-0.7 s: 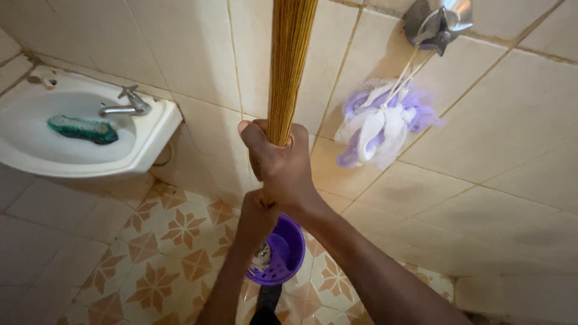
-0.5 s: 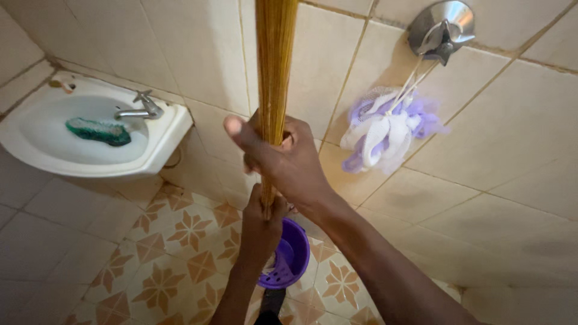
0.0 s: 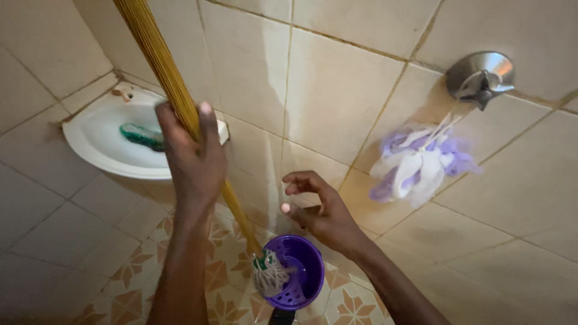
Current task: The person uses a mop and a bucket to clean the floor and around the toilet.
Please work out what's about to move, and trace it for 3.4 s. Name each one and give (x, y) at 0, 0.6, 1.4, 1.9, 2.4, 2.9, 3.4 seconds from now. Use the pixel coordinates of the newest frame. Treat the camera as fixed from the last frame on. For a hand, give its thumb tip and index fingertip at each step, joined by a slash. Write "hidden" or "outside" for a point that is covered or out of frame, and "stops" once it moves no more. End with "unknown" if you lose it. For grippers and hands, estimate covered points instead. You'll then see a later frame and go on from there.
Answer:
string mop with wooden handle: (202, 147) (195, 127) (213, 137) stops
left hand: (206, 105)/(188, 101) (207, 117)/(196, 110) (228, 173)/(223, 171) (229, 174)/(225, 171) (254, 188)/(253, 183) (245, 245)/(255, 235) (223, 301)/(236, 285)
right hand: (284, 208)/(286, 181) (276, 202)/(276, 187) (280, 191)/(277, 180) (283, 188)/(281, 186) (313, 221)/(308, 213) (353, 278)/(342, 270) (337, 311)/(330, 293)

